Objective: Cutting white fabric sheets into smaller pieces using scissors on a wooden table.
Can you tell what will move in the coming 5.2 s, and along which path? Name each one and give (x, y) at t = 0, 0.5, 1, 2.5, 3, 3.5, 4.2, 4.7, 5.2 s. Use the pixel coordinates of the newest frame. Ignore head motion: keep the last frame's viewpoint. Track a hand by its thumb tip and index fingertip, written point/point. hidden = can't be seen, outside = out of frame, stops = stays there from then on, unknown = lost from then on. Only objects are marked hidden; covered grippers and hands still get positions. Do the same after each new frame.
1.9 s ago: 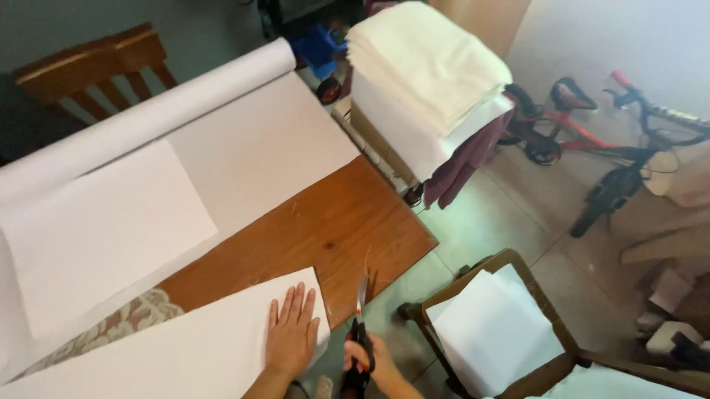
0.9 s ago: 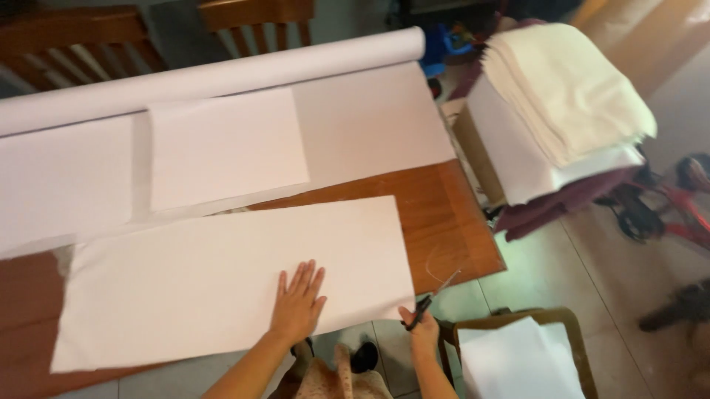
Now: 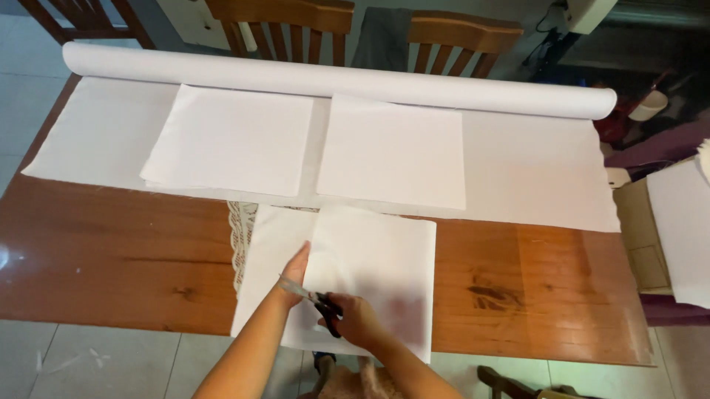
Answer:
scissors with black and red handles: (315, 299) (386, 285) (408, 282) (413, 345) (423, 384) outside (428, 378) (416, 364) (411, 365)
white fabric sheet: (355, 279) (321, 274) (311, 276) (312, 253) (338, 255) (334, 275) (360, 293) stops
left hand: (309, 241)/(331, 250) (259, 260)/(260, 269) (246, 260)/(243, 266) (364, 315)/(369, 284) (379, 312)/(385, 282) (394, 308)/(395, 279) (425, 301)/(417, 275) (425, 306)/(420, 281) (424, 316)/(422, 289)
right hand: (319, 322)/(322, 304) (369, 303)/(376, 297) (392, 293)/(400, 291) (398, 352)/(401, 356) unknown

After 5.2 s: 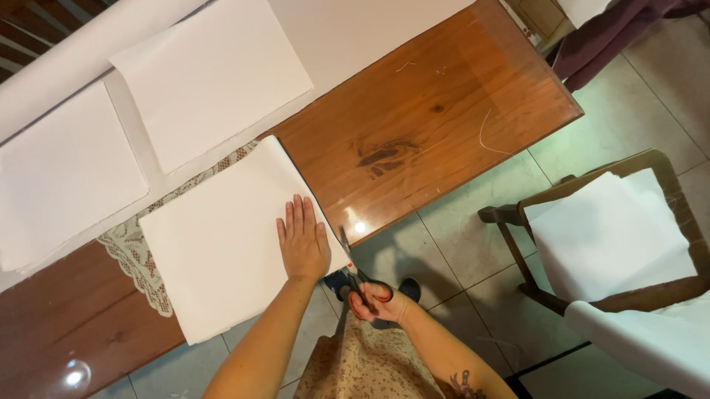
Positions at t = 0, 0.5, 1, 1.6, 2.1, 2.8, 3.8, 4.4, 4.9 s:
scissors with black and red handles: (354, 269) (348, 261) (345, 265) (340, 255) (334, 251) (330, 251) (333, 244) (332, 240) (332, 229)
left hand: (319, 225)/(307, 201) (323, 231)/(312, 206) (306, 202)/(298, 184) (308, 205)/(300, 181) (316, 218)/(309, 193) (319, 229)/(316, 202) (333, 256)/(325, 220) (336, 271)/(328, 229) (336, 281)/(329, 235)
right hand: (364, 278)/(357, 301) (359, 271)/(346, 294) (354, 272)/(350, 293) (357, 267)/(348, 291) (358, 267)/(340, 288) (352, 267)/(340, 286) (358, 261)/(341, 279) (361, 257)/(345, 275) (370, 243)/(346, 266)

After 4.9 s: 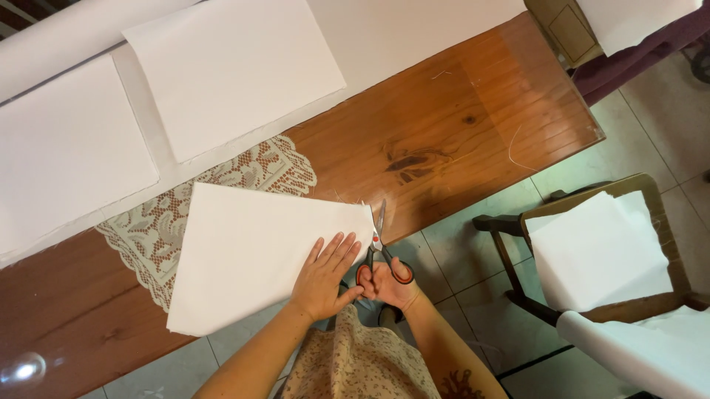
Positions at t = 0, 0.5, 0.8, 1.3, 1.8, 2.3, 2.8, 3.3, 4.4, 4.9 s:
scissors with black and red handles: (376, 242) (380, 239) (385, 234) (402, 186) (360, 153) (275, 129) (275, 129) (275, 129) hidden hidden
white fabric sheet: (255, 255) (254, 255) (251, 252) (270, 231) (281, 221) (274, 231) (215, 241) (224, 163) stops
small white fabric piece: hidden hidden hidden hidden hidden hidden (249, 222) (184, 202) (257, 81) (240, 71)
left hand: (366, 291)/(360, 244) (363, 297)/(360, 250) (362, 293)/(359, 249) (332, 186)/(317, 160) (171, 244)/(155, 246) (149, 205)/(164, 208) (149, 204)/(140, 223) (130, 211)/(133, 199) (149, 56)/(146, 60) (164, 206)/(154, 205)
right hand: (395, 253)/(367, 274) (386, 253)/(380, 273) (390, 244)/(386, 264) (423, 203)/(439, 194) (401, 161)/(406, 152) (156, 228)/(175, 209) (193, 183)/(201, 194) (110, 141)/(132, 145) (306, 11)/(315, 12) (303, 87)/(329, 89)

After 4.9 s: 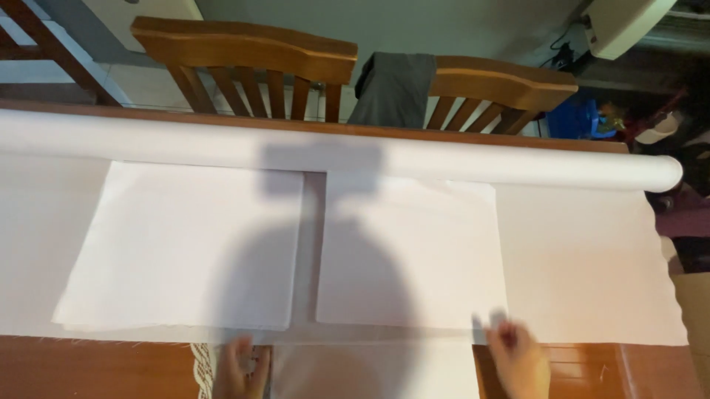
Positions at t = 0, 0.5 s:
white fabric sheet: (375, 374) (316, 375)
left hand: (269, 352)/(255, 338) (239, 380)/(219, 357)
right hand: (480, 323)/(497, 332) (400, 380)/(410, 363)

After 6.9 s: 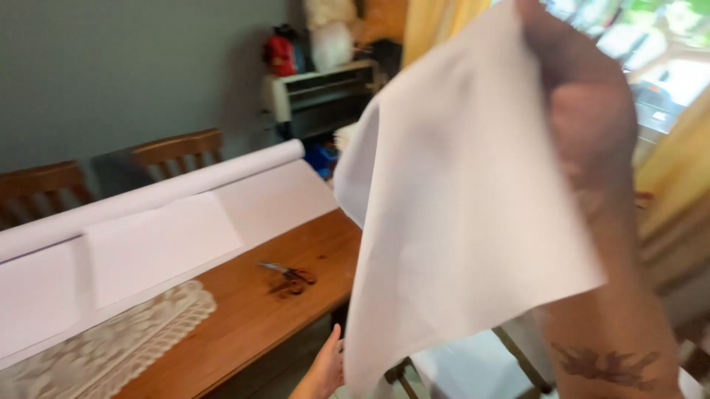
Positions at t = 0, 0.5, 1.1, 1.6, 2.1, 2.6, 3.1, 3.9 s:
large white fabric sheet: (455, 199) (281, 255) (123, 306) (108, 371) (97, 360) (88, 354) (112, 356) (132, 355)

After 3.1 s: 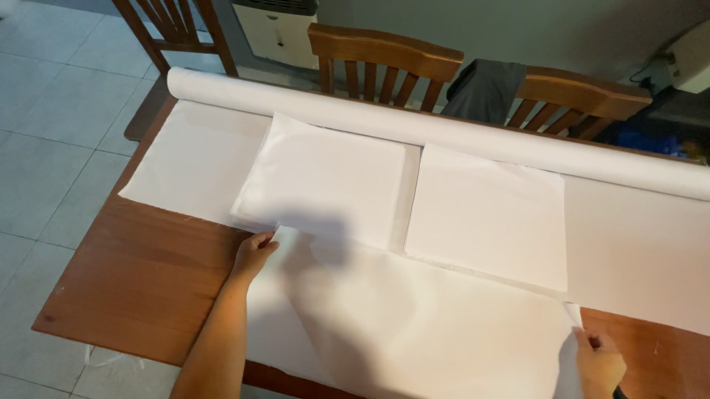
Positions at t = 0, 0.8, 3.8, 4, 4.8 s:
large white fabric sheet: (410, 327) (419, 332) (463, 342) stops
right hand: (580, 328)/(581, 335) (595, 329)/(594, 348) outside outside outside

